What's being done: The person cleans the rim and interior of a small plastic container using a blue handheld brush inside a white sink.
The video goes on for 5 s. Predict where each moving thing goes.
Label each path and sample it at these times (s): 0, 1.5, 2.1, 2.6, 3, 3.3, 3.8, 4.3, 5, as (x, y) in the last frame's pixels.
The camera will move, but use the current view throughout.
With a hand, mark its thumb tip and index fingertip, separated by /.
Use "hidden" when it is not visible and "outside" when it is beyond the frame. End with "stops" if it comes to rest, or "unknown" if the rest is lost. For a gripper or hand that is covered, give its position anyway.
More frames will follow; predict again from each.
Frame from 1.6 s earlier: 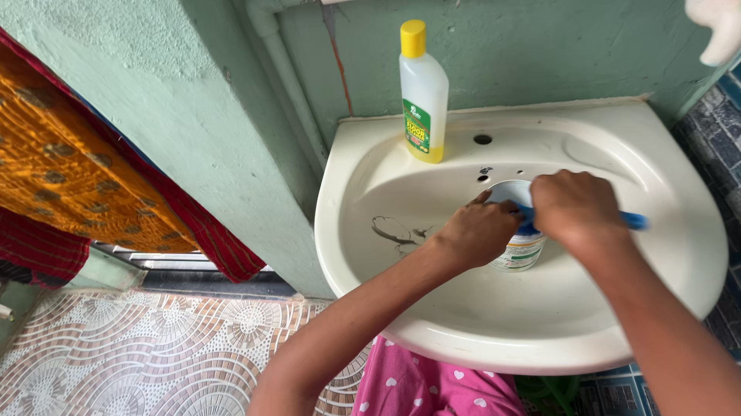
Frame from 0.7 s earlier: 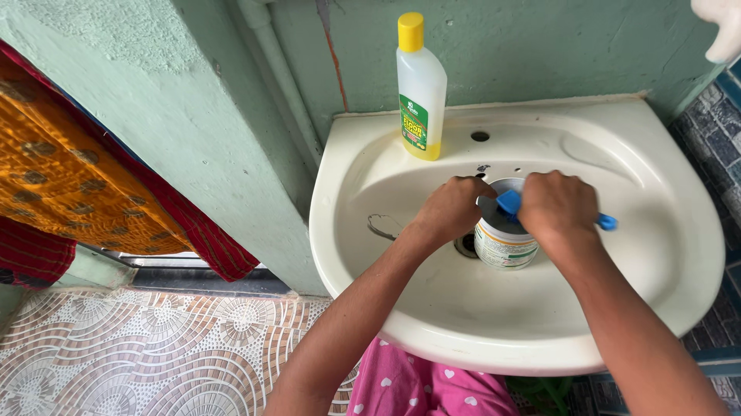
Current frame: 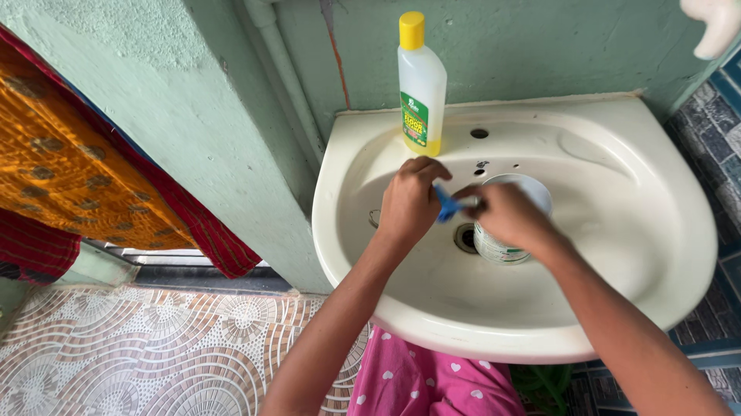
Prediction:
blue handheld scrub brush: (477, 213) (443, 247) (452, 254) (457, 258) (463, 265) (459, 259) (462, 266) (461, 260) (456, 258)
left hand: (424, 190)/(446, 178) (407, 238)/(407, 240) (414, 244)/(416, 245) (421, 246)/(421, 247) (420, 250)/(427, 247) (420, 246)/(430, 244) (425, 250)/(425, 248) (421, 245)/(428, 247) (420, 240)/(422, 241)
right hand: (468, 215)/(456, 203) (421, 237)/(421, 241) (439, 249)/(437, 246) (439, 250)/(433, 249) (448, 258)/(442, 255) (446, 254)/(444, 252) (449, 259)/(442, 256) (448, 251)/(444, 250) (444, 248)/(443, 250)

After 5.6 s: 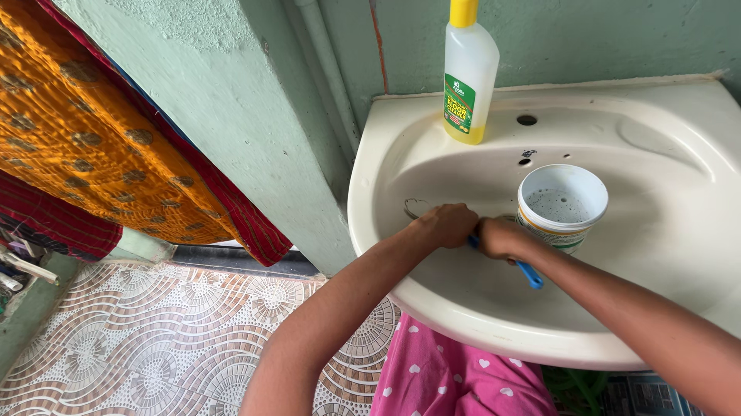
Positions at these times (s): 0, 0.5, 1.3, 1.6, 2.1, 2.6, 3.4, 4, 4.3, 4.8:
blue handheld scrub brush: (500, 252) (494, 239) (499, 243) (505, 257) (506, 248) (516, 264) (512, 264) (508, 265) (505, 265) (503, 251)
left hand: (461, 234)/(463, 233) (457, 225)/(458, 227) (460, 226)/(462, 228) (458, 236)/(460, 237) (461, 235)/(482, 227) (462, 246)/(471, 247) (463, 244)/(470, 248) (463, 242)/(464, 245) (457, 243)/(460, 247) (460, 235)/(462, 240)
right hand: (489, 242)/(485, 241) (478, 230)/(481, 230) (486, 233)/(482, 230) (492, 249)/(485, 247) (491, 239)/(488, 237) (500, 256)/(493, 251) (494, 255)/(490, 253) (488, 254)/(485, 258) (489, 253)/(482, 257) (493, 242)/(484, 240)

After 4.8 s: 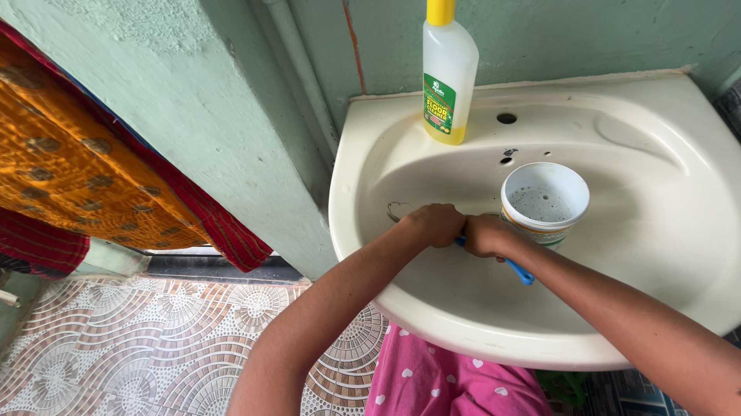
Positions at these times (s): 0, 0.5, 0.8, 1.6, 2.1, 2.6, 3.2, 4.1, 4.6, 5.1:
blue handheld scrub brush: (491, 250) (493, 250) (494, 247) (495, 255) (492, 254) (488, 253) (487, 244) (489, 236) (477, 265) (478, 245)
left hand: (448, 235)/(449, 240) (447, 236)/(452, 239) (448, 235)/(455, 238) (450, 236)/(452, 239) (451, 235)/(453, 235) (450, 235)/(450, 232) (448, 226)/(450, 227) (441, 219)/(461, 210) (445, 245)/(451, 246) (446, 229)/(442, 227)
right hand: (480, 241)/(472, 239) (483, 240)/(472, 237) (482, 237)/(474, 238) (479, 245)/(473, 244) (477, 244)/(473, 244) (472, 241)/(468, 241) (471, 233)/(470, 233) (472, 238)/(463, 229) (464, 262)/(464, 263) (457, 235)/(459, 237)

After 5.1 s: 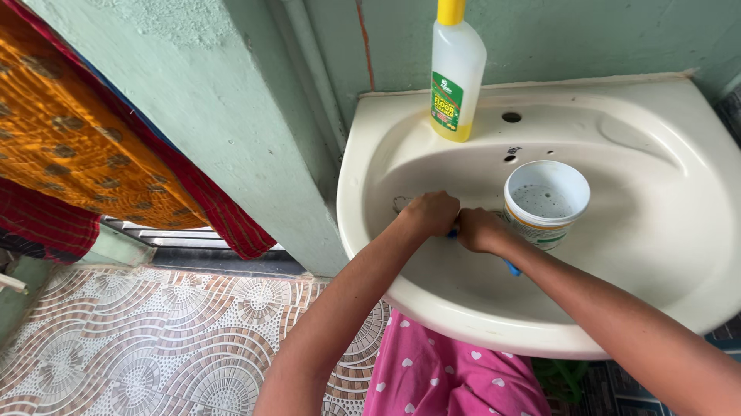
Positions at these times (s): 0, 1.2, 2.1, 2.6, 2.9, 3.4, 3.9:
right hand: (461, 230)/(462, 232) (470, 241)/(462, 239) (470, 234)/(466, 232) (459, 238)/(467, 249) (464, 238)/(471, 249) (471, 234)/(472, 236) (472, 233)/(472, 234)

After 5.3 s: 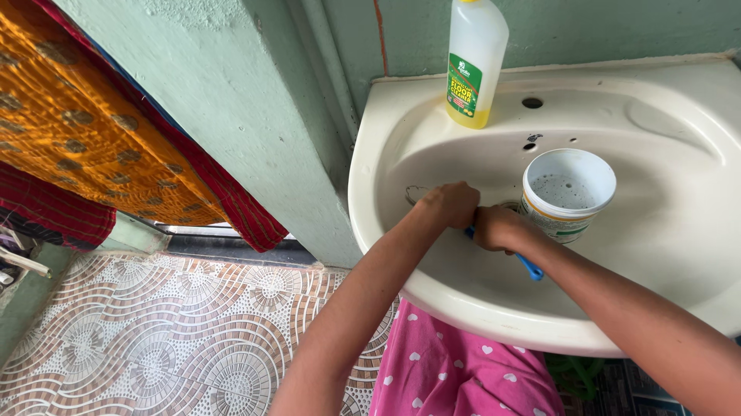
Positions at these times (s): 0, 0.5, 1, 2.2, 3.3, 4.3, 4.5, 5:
blue handheld scrub brush: (501, 245) (502, 248) (498, 244) (475, 249) (484, 250) (643, 193) (625, 190) (596, 193)
left hand: (464, 216)/(464, 216) (468, 222)/(466, 219) (459, 225)/(458, 223) (438, 220)/(430, 216) (449, 231)/(442, 228) (566, 178)/(581, 171) (544, 185)/(571, 172) (533, 197)/(550, 191)
right hand: (489, 232)/(484, 231) (484, 236)/(482, 236) (480, 226)/(480, 230) (444, 234)/(453, 241) (466, 235)/(458, 239) (608, 177)/(601, 170) (601, 183)/(596, 178) (574, 180)/(575, 181)

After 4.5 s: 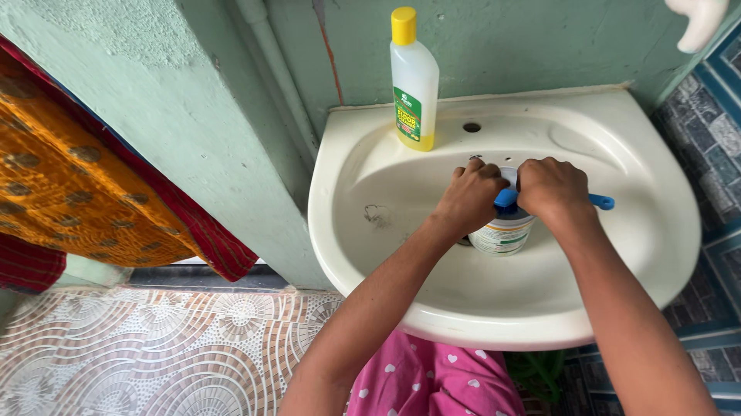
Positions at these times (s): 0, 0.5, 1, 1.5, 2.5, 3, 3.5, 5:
blue handheld scrub brush: (552, 200) (533, 204) (534, 201) (567, 186) (389, 262) (405, 261) (399, 255) (422, 262)
left hand: (484, 199)/(506, 186) (478, 210)/(492, 204) (476, 201)/(493, 189) (459, 183)/(484, 169) (335, 243)/(352, 231) (327, 253)/(356, 251) (341, 230)/(346, 232) (376, 252)/(375, 253)
right hand: (533, 195)/(529, 191) (513, 194)/(514, 194) (513, 191)/(509, 194) (540, 175)/(538, 172) (363, 246)/(354, 246) (376, 262)/(372, 268) (373, 238)/(363, 239) (385, 260)/(402, 261)

